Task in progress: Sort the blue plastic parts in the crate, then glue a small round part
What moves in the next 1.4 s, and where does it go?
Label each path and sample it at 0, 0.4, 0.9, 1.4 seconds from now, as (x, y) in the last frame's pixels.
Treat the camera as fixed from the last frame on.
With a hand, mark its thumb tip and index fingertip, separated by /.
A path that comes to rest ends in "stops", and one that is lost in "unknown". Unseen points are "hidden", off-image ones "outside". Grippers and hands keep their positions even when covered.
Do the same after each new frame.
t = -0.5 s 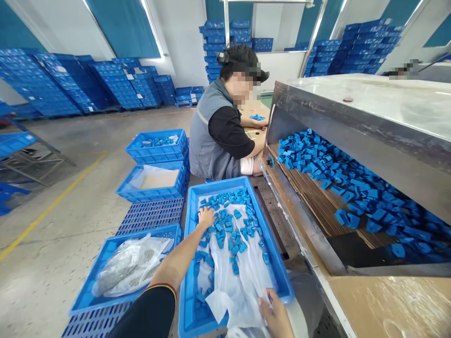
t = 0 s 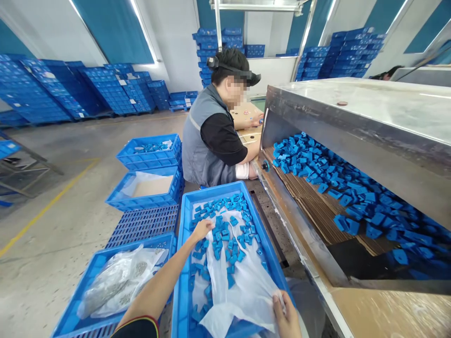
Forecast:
white plastic liner sheet: (241, 286) (234, 279) (234, 282) (232, 283)
left hand: (212, 226)/(210, 229) (226, 216)/(227, 218) (235, 219)/(233, 222) (219, 221)/(212, 225)

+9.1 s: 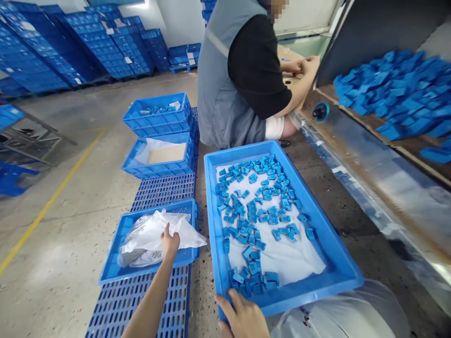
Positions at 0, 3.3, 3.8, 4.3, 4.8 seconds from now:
handful of blue plastic parts: hidden (239, 251) (333, 160) outside hidden
left hand: (174, 229)/(168, 221) (235, 247)/(234, 239) (315, 151)/(323, 148) unknown
right hand: (223, 325)/(214, 297) (246, 254)/(241, 241) (336, 165)/(325, 155) outside (281, 217)/(280, 207)

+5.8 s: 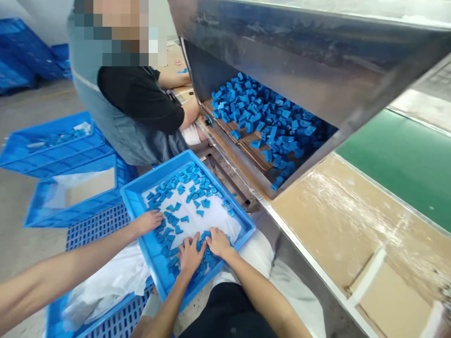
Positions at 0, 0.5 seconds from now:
right hand: (206, 240)/(208, 234) (248, 251)/(242, 254)

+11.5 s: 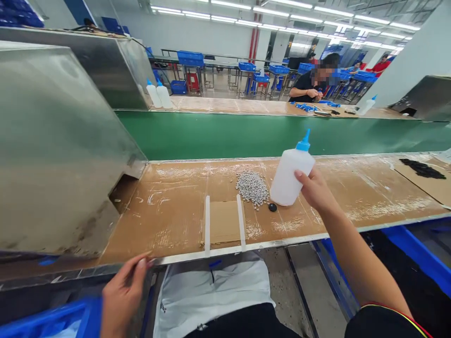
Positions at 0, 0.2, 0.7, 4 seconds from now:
white glue bottle with blue nozzle: (291, 175) (232, 215) (187, 221) hidden
left hand: (160, 255)/(162, 252) (204, 239)/(198, 206) (184, 237)/(185, 215) unknown
right hand: (295, 172)/(290, 163) (234, 217)/(233, 194) (265, 209)/(267, 200) outside/(59, 318)

